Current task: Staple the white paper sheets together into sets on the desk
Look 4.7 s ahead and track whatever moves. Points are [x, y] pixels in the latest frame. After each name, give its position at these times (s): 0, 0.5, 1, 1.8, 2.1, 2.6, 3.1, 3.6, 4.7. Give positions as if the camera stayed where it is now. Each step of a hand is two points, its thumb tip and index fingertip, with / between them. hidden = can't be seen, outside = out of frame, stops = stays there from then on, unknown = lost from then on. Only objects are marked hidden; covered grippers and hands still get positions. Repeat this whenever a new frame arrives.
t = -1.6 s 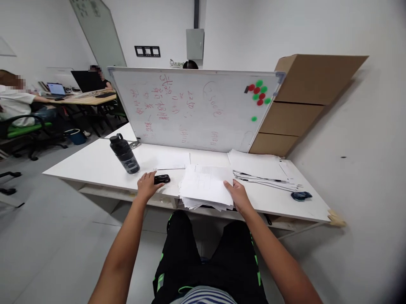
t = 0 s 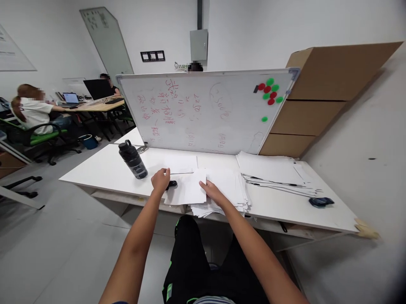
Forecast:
set of white paper sheets: [185, 188] [188, 187] [185, 188] [216, 173] [215, 179] [213, 187] stops
set of white paper sheets: [179, 164] [179, 164] [179, 164] [179, 164] [179, 164] [179, 164] [179, 164] [181, 163] [187, 158]
left hand: [168, 169]/[168, 172] [176, 172]/[172, 167] [157, 171]/[154, 167] [163, 180]/[165, 184] [163, 179]/[164, 184] [163, 179]/[165, 184] [164, 179]/[165, 184] [178, 173]/[179, 167] [183, 159]/[180, 161]
right hand: [200, 181]/[198, 182] [200, 182]/[198, 181] [199, 184]/[197, 184] [233, 177]/[231, 177] [232, 180]/[230, 179] [236, 186]/[241, 179] [252, 188]/[260, 181] stops

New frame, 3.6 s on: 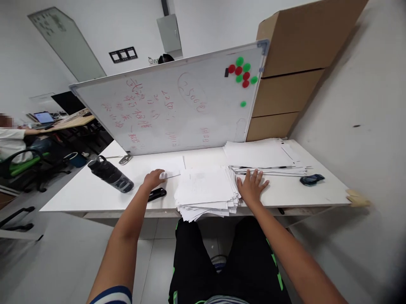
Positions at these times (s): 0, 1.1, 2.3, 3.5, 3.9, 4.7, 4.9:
set of white paper sheets: [166, 168] [171, 162] [211, 177] [207, 178] [203, 180] [207, 187] [204, 188]
left hand: [164, 180]/[164, 173] [165, 165]/[164, 167] [193, 182]/[189, 185] [192, 194]/[191, 198] [179, 193]/[174, 187] [186, 198]/[181, 192] [185, 194]/[182, 189]
right hand: [240, 178]/[249, 171] [240, 178]/[247, 170] [233, 180]/[233, 187] [224, 188]/[222, 183] [224, 189]/[223, 184] [228, 189]/[228, 182] [228, 187]/[226, 180]

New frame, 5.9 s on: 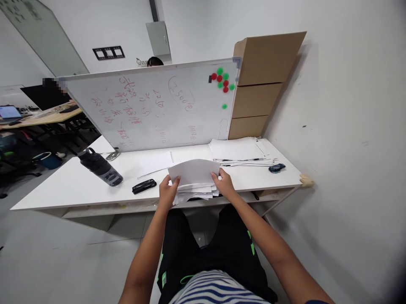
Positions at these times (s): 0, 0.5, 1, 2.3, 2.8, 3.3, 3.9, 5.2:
set of white paper sheets: [194, 172] [196, 178] [181, 177] [170, 182] [168, 181] [169, 182] hidden [169, 184]
left hand: [180, 178]/[178, 176] [180, 181]/[172, 177] [151, 186]/[143, 180] [149, 186]/[142, 181] [139, 181]/[143, 184] [147, 173]/[144, 173] [149, 172]/[144, 172] [130, 190]/[132, 188]
right hand: [212, 175]/[212, 176] [213, 173]/[212, 173] [192, 170]/[192, 170] [176, 170]/[178, 174] stops

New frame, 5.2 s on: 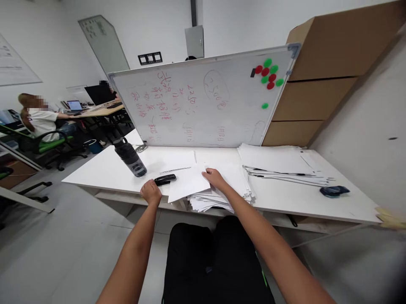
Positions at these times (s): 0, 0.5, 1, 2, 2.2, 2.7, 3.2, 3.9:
set of white paper sheets: [188, 182] [205, 166] [213, 175] [213, 179] stops
left hand: [151, 180]/[153, 179] [151, 179]/[152, 180] [151, 180]/[153, 180] [190, 163]/[187, 162] [189, 161]/[187, 163] [186, 162]/[186, 161] [190, 162]/[187, 161] [187, 161]/[187, 163]
right hand: [203, 173]/[206, 177] [221, 161]/[226, 166] [234, 170]/[237, 172] [258, 180]/[262, 170] stops

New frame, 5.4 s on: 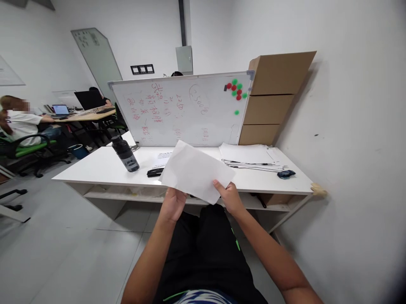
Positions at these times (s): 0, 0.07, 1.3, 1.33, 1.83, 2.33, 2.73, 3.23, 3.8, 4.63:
set of white paper sheets: [197, 172] [198, 172] [205, 165] [204, 165] [204, 169] [193, 165] [175, 170] [178, 165] [174, 171] [176, 170]
left hand: [173, 177]/[180, 169] [169, 178]/[180, 170] [185, 172]/[181, 163] [185, 173]/[181, 163] [177, 172]/[177, 165] [159, 172]/[155, 167] [158, 172]/[154, 168] [158, 172]/[155, 169] [159, 173]/[155, 169] [170, 156]/[164, 154]
right hand: [214, 178]/[211, 176] [216, 176]/[213, 174] [218, 166]/[218, 164] [218, 167]/[218, 165] [220, 166]/[218, 165] [206, 161]/[205, 163] [186, 164]/[186, 167] [191, 160]/[192, 163] [184, 165]/[187, 169] [184, 162]/[186, 168]

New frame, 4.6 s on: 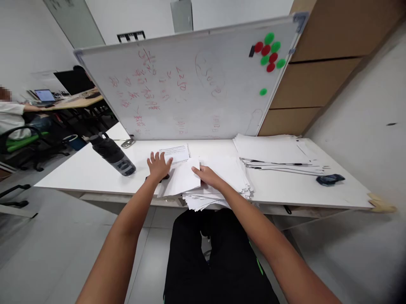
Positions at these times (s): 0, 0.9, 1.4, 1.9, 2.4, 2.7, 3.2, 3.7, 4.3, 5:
set of white paper sheets: [181, 178] [180, 178] [178, 178] [184, 167] [207, 165] [212, 173] stops
left hand: [171, 157]/[164, 152] [160, 156]/[159, 153] [148, 173]/[150, 176] unknown
right hand: [191, 167]/[194, 174] [191, 168]/[194, 173] [192, 173]/[192, 174] [210, 168]/[210, 171] [226, 163]/[227, 164] [235, 169]/[237, 159] [236, 173]/[236, 161] [249, 171]/[249, 166] stops

